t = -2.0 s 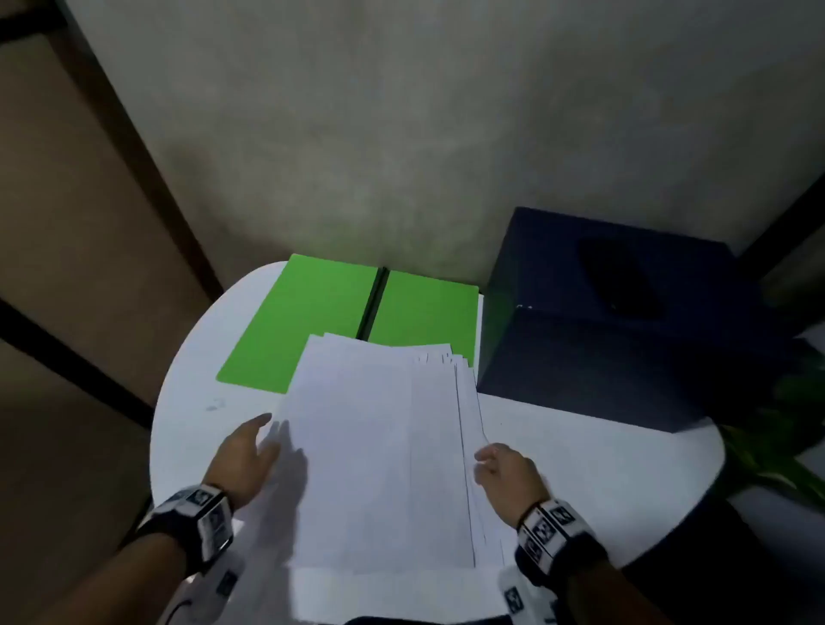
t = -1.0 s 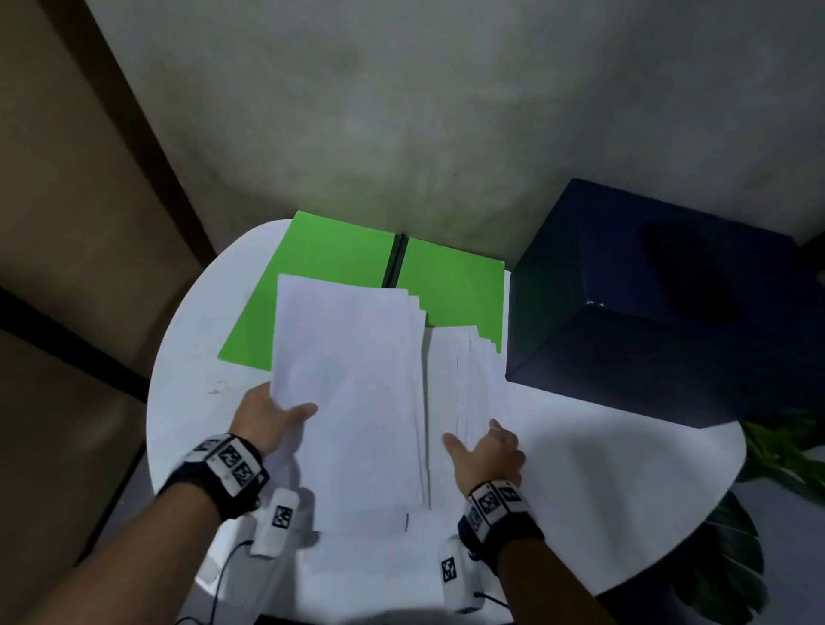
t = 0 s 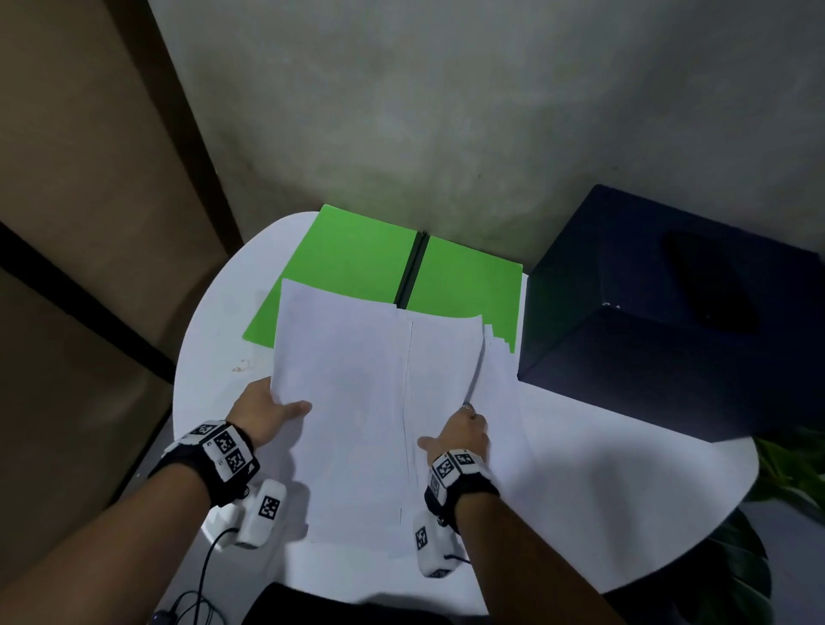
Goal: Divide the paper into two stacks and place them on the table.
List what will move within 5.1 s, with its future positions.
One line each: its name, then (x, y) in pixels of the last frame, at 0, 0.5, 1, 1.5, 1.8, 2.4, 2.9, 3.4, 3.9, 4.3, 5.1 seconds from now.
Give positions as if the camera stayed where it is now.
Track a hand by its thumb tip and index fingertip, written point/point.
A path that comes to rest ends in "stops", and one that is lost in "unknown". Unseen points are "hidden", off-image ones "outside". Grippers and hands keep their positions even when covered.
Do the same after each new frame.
stack of white paper: (343, 410) (343, 420) (342, 420) (325, 390) (325, 395) (357, 413) (383, 428) (379, 428) (339, 395) (365, 425) (380, 429)
second stack of white paper: (443, 412) (470, 369) (425, 379) (456, 414) (451, 413) (531, 297) (416, 421) (485, 420) (466, 414) (496, 359) (485, 417)
left hand: (310, 405)/(300, 391) (306, 414)/(298, 388) (307, 364)/(328, 395) (276, 391)/(273, 367) (276, 397)/(276, 376) (315, 413)/(312, 388) (301, 371)/(313, 397) (334, 409)/(321, 396) (283, 393)/(281, 375) (312, 417)/(301, 400) (326, 413)/(309, 401)
right hand: (420, 439)/(466, 416) (504, 384)/(516, 374) (465, 400)/(486, 376) (423, 435)/(487, 416) (436, 436)/(494, 407) (572, 337)/(586, 328) (456, 405)/(480, 384) (446, 435)/(448, 422) (455, 441)/(496, 424) (559, 365)/(564, 359) (459, 428)/(482, 407)

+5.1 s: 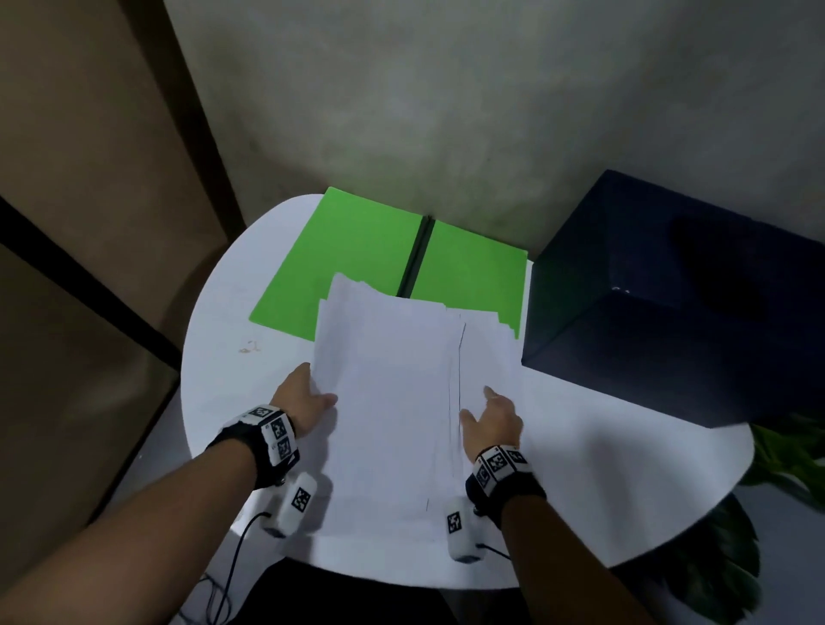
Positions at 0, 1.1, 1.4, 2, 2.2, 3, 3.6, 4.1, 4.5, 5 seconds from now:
stack of white paper: (387, 410) (340, 385) (336, 384) (337, 385) (357, 401) (360, 381) (391, 338) (350, 309) (345, 372) (352, 409)
second stack of white paper: (490, 399) (465, 394) (461, 388) (467, 379) (512, 312) (474, 389) (474, 389) (474, 389) (471, 391) (524, 285)
left hand: (334, 394)/(316, 382) (288, 389)/(288, 362) (282, 387)/(283, 363) (285, 389)/(285, 365) (307, 397)/(302, 378) (314, 380)/(307, 357) (345, 352)/(332, 329) (304, 320)/(296, 319) (303, 362)/(277, 385) (315, 397)/(278, 415)
right hand: (465, 410)/(487, 390) (434, 420)/(484, 410) (416, 416)/(475, 408) (471, 396)/(502, 383) (547, 329)/(572, 322) (426, 403)/(463, 377) (439, 339)/(462, 321) (440, 420)/(507, 403) (452, 422)/(488, 409) (562, 335)/(570, 328)

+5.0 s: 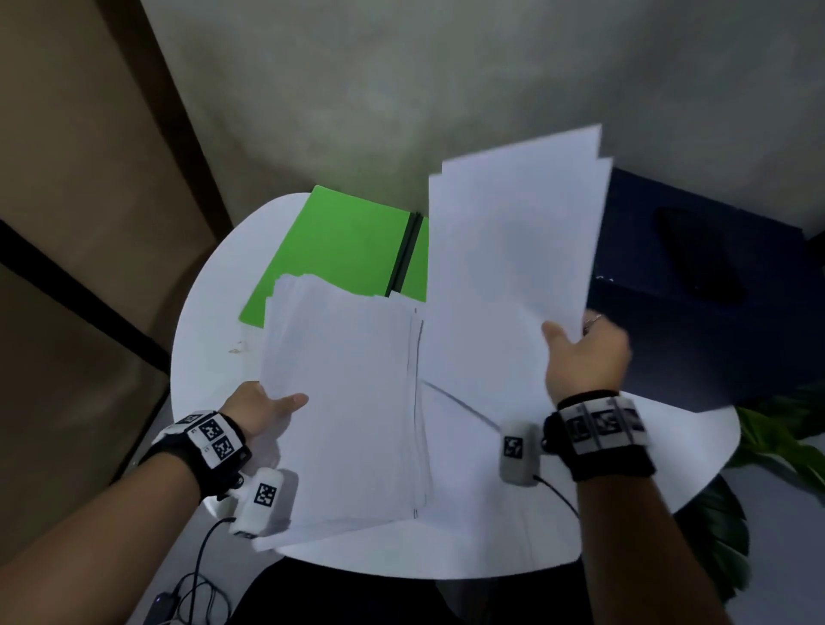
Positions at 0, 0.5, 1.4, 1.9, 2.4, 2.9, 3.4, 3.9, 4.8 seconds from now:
stack of white paper: (344, 406) (350, 408) (344, 409) (333, 411) (348, 410) (344, 409) (338, 407) (318, 420) (347, 405)
second stack of white paper: (511, 277) (469, 387) (505, 342) (404, 390) (454, 394) (465, 404) (470, 372) (405, 366) (455, 394)
left hand: (306, 395)/(270, 415) (291, 352)/(294, 383) (295, 402)/(285, 388) (274, 357)/(268, 373) (274, 354)/(270, 374) (297, 399)/(281, 390) (289, 400)/(272, 390) (280, 366)/(272, 384) (291, 396)/(259, 391)
right hand: (548, 325)/(556, 318) (402, 403)/(421, 392) (506, 355)/(528, 354) (417, 397)/(460, 380) (464, 403)/(497, 388) (468, 411)/(514, 405) (509, 378)/(521, 367) (456, 364)/(473, 352) (449, 407)/(483, 405)

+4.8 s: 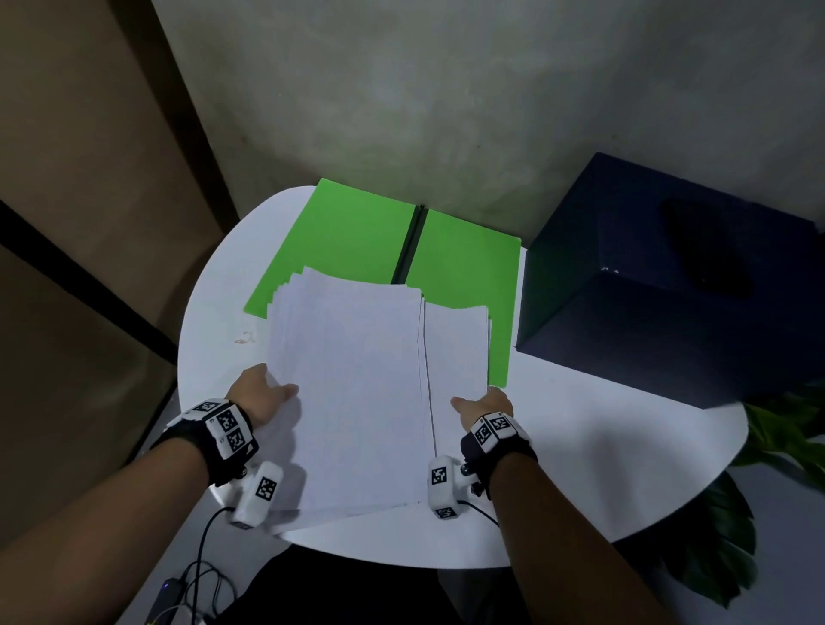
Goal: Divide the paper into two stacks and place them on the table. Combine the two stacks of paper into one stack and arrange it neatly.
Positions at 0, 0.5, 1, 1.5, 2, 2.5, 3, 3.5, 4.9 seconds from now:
stack of white paper: (351, 396) (350, 396) (345, 397) (393, 406) (401, 390) (451, 256) (432, 322) (427, 318) (436, 332)
second stack of white paper: (458, 387) (455, 380) (515, 276) hidden hidden hidden hidden hidden hidden
left hand: (295, 386)/(264, 381) (294, 387)/(267, 385) (295, 386)/(274, 376) (331, 365)/(331, 378) (352, 373)/(344, 366) (344, 291)/(344, 266) (350, 308)/(346, 276) (353, 253)/(341, 238) (357, 219)/(360, 224)
right hand: (452, 399)/(486, 398) (450, 405)/(474, 398) (563, 294)/(572, 289) (461, 393)/(484, 382) (443, 400)/(484, 375) (488, 322)/(498, 336) (484, 333)/(503, 323) (539, 260)/(538, 255) (498, 310)/(530, 277)

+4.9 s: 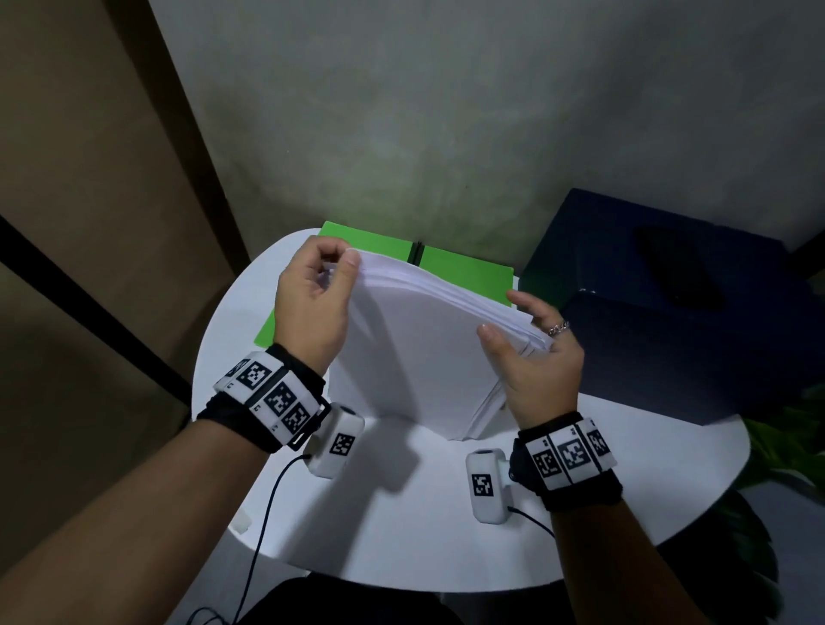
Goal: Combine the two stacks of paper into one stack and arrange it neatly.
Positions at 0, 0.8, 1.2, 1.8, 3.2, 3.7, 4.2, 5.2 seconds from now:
stack of white paper: (425, 348) (424, 346) (427, 355) (428, 350) (429, 353) (427, 354) (428, 350) (449, 269)
left hand: (353, 253)/(356, 256) (368, 272)/(345, 236) (393, 330)/(360, 272) (336, 254)/(345, 249) (396, 328)/(369, 278) (389, 319)/(384, 295) (393, 319)/(347, 276) (344, 315)/(330, 303)
right hand: (480, 327)/(506, 297) (480, 328)/(521, 302) (506, 315)/(522, 302) (506, 309)/(533, 290) (484, 314)/(526, 282) (488, 310)/(523, 289) (475, 339)/(489, 336) (512, 296)/(526, 283)

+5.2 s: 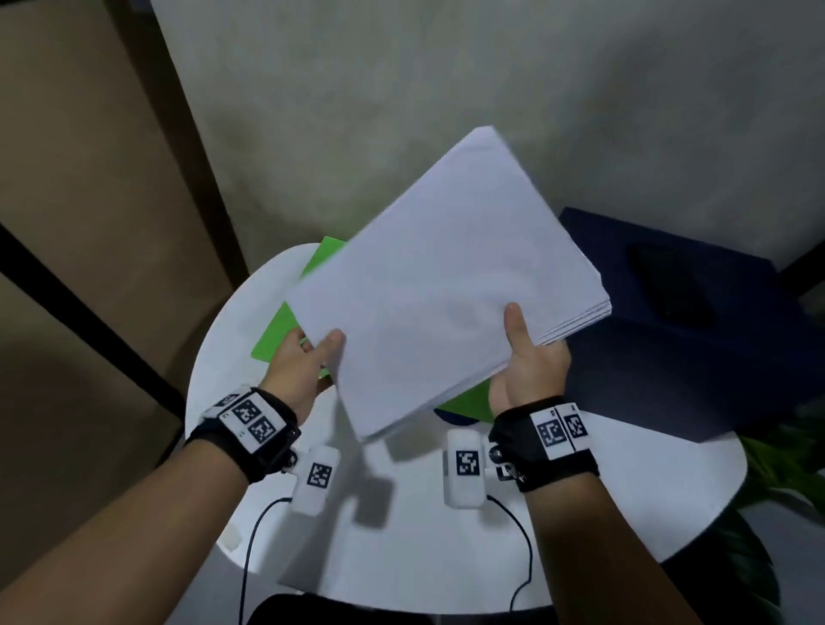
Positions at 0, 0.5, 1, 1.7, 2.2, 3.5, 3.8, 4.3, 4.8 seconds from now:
stack of white paper: (445, 283) (438, 351) (433, 353) (438, 362) (435, 362) (430, 364) (430, 367) (430, 358) (429, 366)
left hand: (340, 328)/(327, 316) (390, 302)/(385, 283) (372, 321)/(372, 318) (385, 307)/(370, 288) (390, 309)/(376, 287) (389, 305)/(364, 277) (378, 296)/(366, 280) (382, 293)/(373, 282) (393, 311)/(376, 295)
right hand: (506, 311)/(520, 298) (494, 348)/(500, 328) (493, 359)/(500, 351) (537, 331)/(536, 327) (530, 318)/(538, 317) (531, 323)/(520, 310) (550, 329)/(545, 310) (492, 347)/(510, 335) (492, 345)/(509, 333)

